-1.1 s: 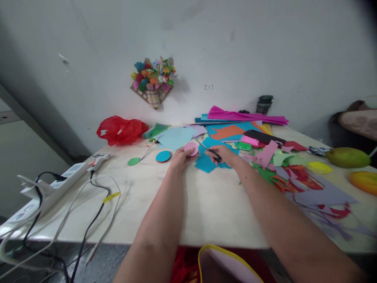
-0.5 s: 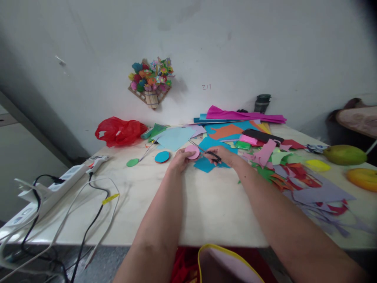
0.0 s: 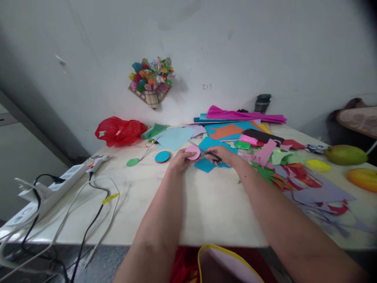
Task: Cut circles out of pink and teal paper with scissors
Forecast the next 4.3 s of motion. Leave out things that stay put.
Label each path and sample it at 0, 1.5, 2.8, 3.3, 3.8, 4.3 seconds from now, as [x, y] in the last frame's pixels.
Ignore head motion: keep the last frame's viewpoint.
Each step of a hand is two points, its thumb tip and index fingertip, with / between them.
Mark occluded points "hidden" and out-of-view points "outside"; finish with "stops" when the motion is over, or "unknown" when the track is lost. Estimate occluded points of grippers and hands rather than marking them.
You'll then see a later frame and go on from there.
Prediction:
left hand: [196, 153]/[198, 150] [196, 154]/[197, 151] [191, 143]/[194, 151] [190, 142]/[196, 153] [187, 142]/[195, 152] [187, 141]/[192, 151]
right hand: [203, 157]/[204, 156] [203, 157]/[203, 156] [206, 155]/[208, 155] [195, 152]/[198, 155] [195, 150]/[198, 153] [195, 152]/[195, 153]

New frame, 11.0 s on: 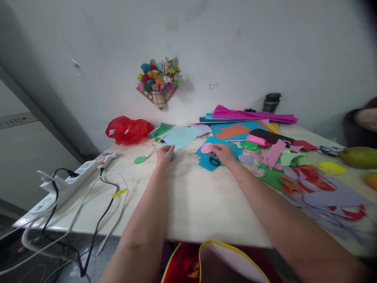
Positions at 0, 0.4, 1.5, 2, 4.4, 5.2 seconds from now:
pink paper circle: [207, 148] [211, 146] [198, 150] [199, 150] hidden [196, 146]
black-handled scissors: [213, 160] [213, 160] [213, 160] [211, 157] [230, 143] [230, 143]
left hand: [175, 146]/[175, 149] [199, 148]/[196, 152] stops
right hand: [210, 146]/[207, 148] [216, 146]/[212, 142] [213, 156]/[213, 148] [212, 160]/[209, 155] [228, 145]/[228, 140] [231, 148]/[229, 142]

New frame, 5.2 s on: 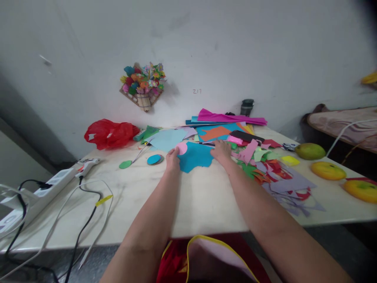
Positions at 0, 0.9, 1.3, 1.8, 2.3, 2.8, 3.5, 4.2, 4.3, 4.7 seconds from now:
pink paper circle: [182, 148] [181, 147] [181, 147] [182, 148] [185, 149] [193, 154] stops
black-handled scissors: [211, 145] [224, 149] stops
teal paper sheet: [196, 156] [192, 156] [192, 150] [196, 151] [206, 144] [201, 142] [193, 148] stops
right hand: [214, 149]/[213, 143] [204, 166]/[193, 158] [199, 148]/[197, 151] [200, 143]/[198, 141] [207, 140]/[215, 134] [202, 139]/[206, 143] [192, 149]/[199, 151] stops

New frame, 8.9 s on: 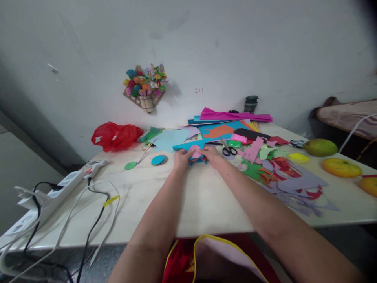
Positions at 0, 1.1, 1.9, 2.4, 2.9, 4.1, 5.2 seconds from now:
pink paper circle: [196, 152] [193, 153] [194, 154] [195, 156] [195, 154] [193, 150] [185, 152]
right hand: [194, 149]/[203, 153] [191, 153]/[198, 156] [190, 153]/[197, 157] [192, 151]/[198, 154] [194, 148]/[202, 153] [194, 145]/[202, 151] [227, 149]/[228, 148]

